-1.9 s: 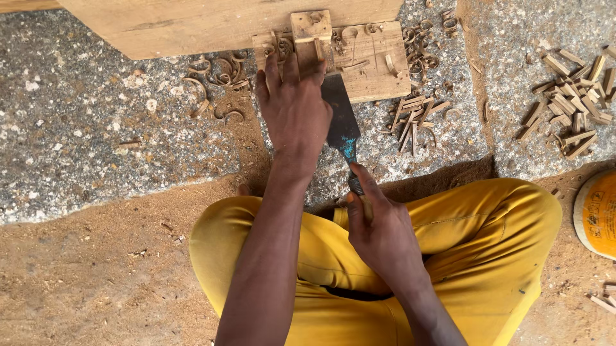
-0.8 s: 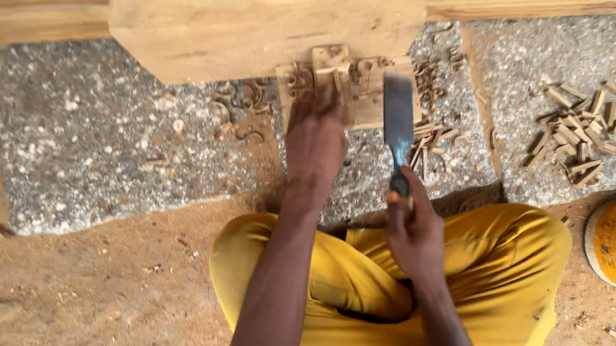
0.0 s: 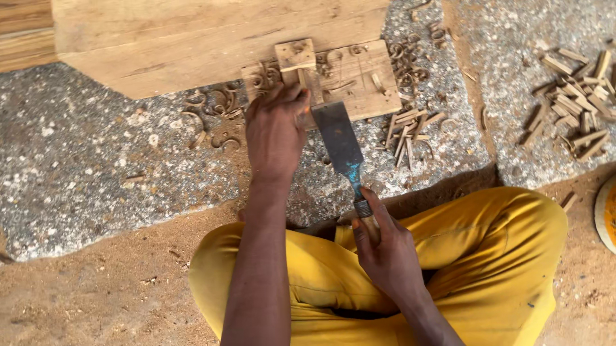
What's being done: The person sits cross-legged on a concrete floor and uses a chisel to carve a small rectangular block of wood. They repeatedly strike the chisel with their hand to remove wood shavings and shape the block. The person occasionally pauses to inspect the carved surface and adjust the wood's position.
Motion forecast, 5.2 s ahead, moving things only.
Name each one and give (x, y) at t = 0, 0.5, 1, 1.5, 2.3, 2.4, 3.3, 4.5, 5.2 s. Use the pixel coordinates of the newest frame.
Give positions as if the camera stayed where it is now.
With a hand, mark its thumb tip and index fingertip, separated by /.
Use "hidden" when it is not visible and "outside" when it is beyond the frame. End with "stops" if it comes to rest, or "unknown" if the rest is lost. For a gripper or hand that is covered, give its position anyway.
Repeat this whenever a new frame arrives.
wide chisel with wooden handle: (352, 173) (353, 174) (349, 174) (334, 173) (329, 173) (329, 171) (312, 139) (337, 172) (336, 171)
left hand: (296, 118)/(308, 99) (297, 112)/(308, 95) (296, 117)/(305, 91) (295, 120)/(307, 91) (296, 116)/(306, 89) (297, 117)/(306, 89) (324, 126)/(312, 93) (288, 122)/(302, 91) (289, 119)/(303, 87)
right hand: (354, 222)/(364, 186) (355, 225)/(367, 190) (354, 231)/(365, 190) (338, 229)/(350, 188) (333, 228)/(344, 185) (330, 228)/(343, 186) (318, 183)/(322, 143) (342, 226)/(347, 189) (339, 224)/(345, 186)

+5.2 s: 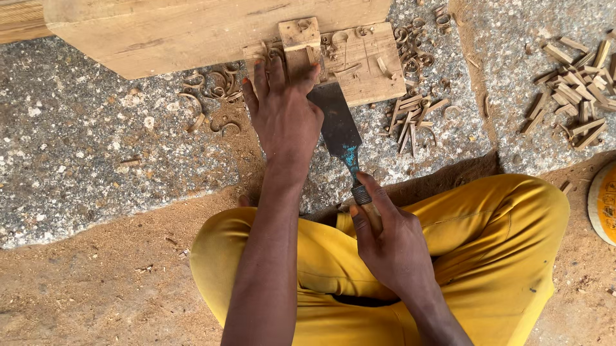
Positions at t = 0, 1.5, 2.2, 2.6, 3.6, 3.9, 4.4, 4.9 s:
wide chisel with wooden handle: (350, 157) (333, 117) (370, 151) (360, 148) (338, 115) (373, 115) (393, 130) (370, 147)
small wooden peg: (311, 57) hidden (316, 51) (316, 51) (324, 52) (327, 52) (320, 54) (316, 59)
left hand: (298, 103)/(313, 69) (335, 105)/(336, 63) (306, 93)/(316, 58) (305, 95)/(319, 64) (309, 93)/(328, 68) (317, 89)/(319, 50) (324, 86)/(326, 66) (304, 99)/(318, 74)
right hand: (354, 211)/(359, 173) (336, 164)/(344, 123) (372, 203)/(380, 167) (364, 200)/(370, 164) (340, 164)/(343, 129) (372, 167)/(378, 131) (390, 182)/(396, 149) (372, 200)/(381, 163)

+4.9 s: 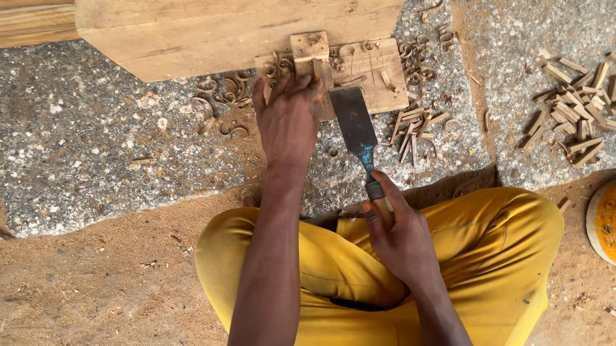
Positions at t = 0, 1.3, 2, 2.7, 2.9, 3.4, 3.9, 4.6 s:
wide chisel with wooden handle: (365, 156) (345, 160) (336, 149) (360, 129) (378, 150) (351, 160) (338, 143) (373, 150)
left hand: (304, 108)/(318, 85) (301, 105)/(314, 83) (334, 133)/(334, 128) (290, 96)/(298, 71) (301, 106)/(305, 75) (298, 108)/(319, 77) (311, 110)/(323, 102) (315, 96)/(321, 77)
right hand: (366, 206)/(375, 171) (349, 213)/(356, 178) (346, 204)/(350, 166) (355, 179)/(361, 146) (378, 194)/(387, 165) (355, 213)/(361, 175) (339, 186)/(345, 151) (371, 195)/(380, 169)

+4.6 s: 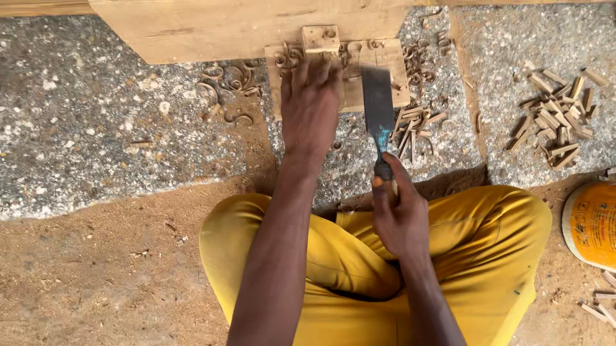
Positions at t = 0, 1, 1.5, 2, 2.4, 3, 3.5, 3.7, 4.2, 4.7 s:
wide chisel with wooden handle: (381, 138) (374, 145) (362, 144) (350, 124) (353, 115) (378, 170) (379, 169) (379, 168) (572, 159) outside
small wooden peg: hidden (335, 55) (334, 54) (330, 56) (330, 63) (330, 73) (335, 81) (340, 85) (342, 80) (397, 123)
left hand: (325, 84)/(332, 66) (318, 86)/(335, 67) (321, 96)/(335, 67) (328, 99)/(347, 85) (323, 89)/(337, 55) (332, 74)/(332, 57) (341, 82)/(327, 52) (344, 82)/(330, 54) (353, 88)/(349, 70) (398, 132)/(408, 113)
right hand: (377, 181)/(386, 157) (373, 191)/(383, 162) (363, 191)/(369, 160) (349, 169)/(354, 136) (356, 164)/(358, 134) (380, 212)/(387, 188) (379, 209)/(384, 186) (379, 209)/(384, 187) (545, 197)/(575, 177) (602, 197)/(600, 182)

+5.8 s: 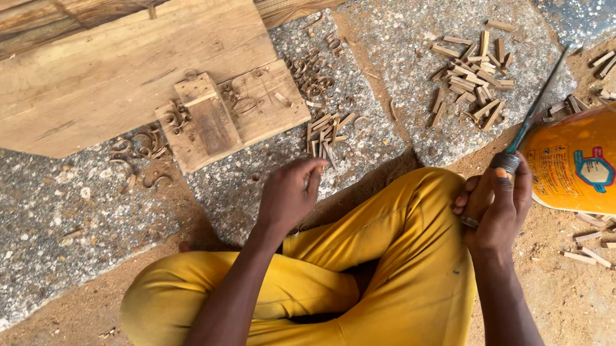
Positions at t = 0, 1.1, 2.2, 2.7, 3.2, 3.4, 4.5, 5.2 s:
wide chisel with wooden handle: (520, 136) (514, 144) (508, 134) hidden hidden hidden (393, 153) (377, 152)
small wooden peg: hidden (435, 118) (298, 129) (250, 131) (237, 127) (237, 125) (212, 121) (209, 125)
left hand: (318, 171)/(324, 162) (440, 74)/(439, 65) (280, 123)/(286, 118) (237, 122)/(245, 108) (227, 121)/(225, 106) (230, 124)/(218, 101) (208, 115)/(192, 97) (205, 121)/(197, 108)
right hand: (500, 171)/(507, 151) (483, 176)/(504, 155) (489, 166)/(485, 163) (463, 170)/(454, 174) unknown

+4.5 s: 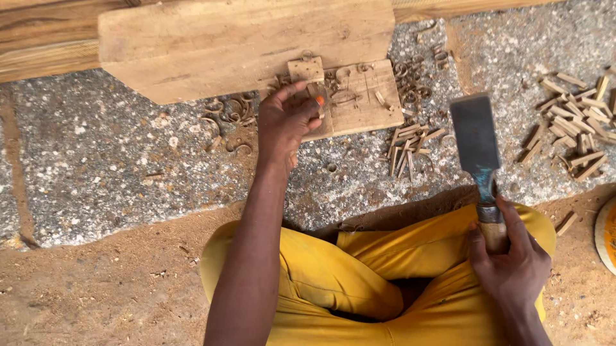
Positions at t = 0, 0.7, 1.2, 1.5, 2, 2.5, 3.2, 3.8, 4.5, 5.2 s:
wide chisel with wooden handle: (483, 181) (468, 175) (464, 174) (462, 175) (460, 176) (460, 175) (460, 174) (458, 175) (456, 175) (351, 186)
small wooden peg: (319, 109) (316, 111) (306, 94) (305, 92) (304, 94) (302, 101) (304, 92) (297, 92) (306, 91) (304, 92)
left hand: (320, 102)/(306, 83) (317, 107)/(309, 93) (311, 113)/(293, 80) (312, 109)/(295, 79) (316, 104)/(298, 75) (297, 110)/(304, 89) (291, 114)/(312, 96) (302, 115)/(301, 95) (310, 116)/(309, 109) (297, 125)/(302, 104)
right hand: (477, 227)/(503, 199) (468, 223)/(491, 194) (466, 223)/(486, 195) (464, 224)/(485, 195) (464, 225)/(481, 195) (465, 222)/(483, 193) (466, 224)/(484, 195) (465, 224)/(483, 194) (464, 225)/(482, 195) (355, 240)/(368, 202)

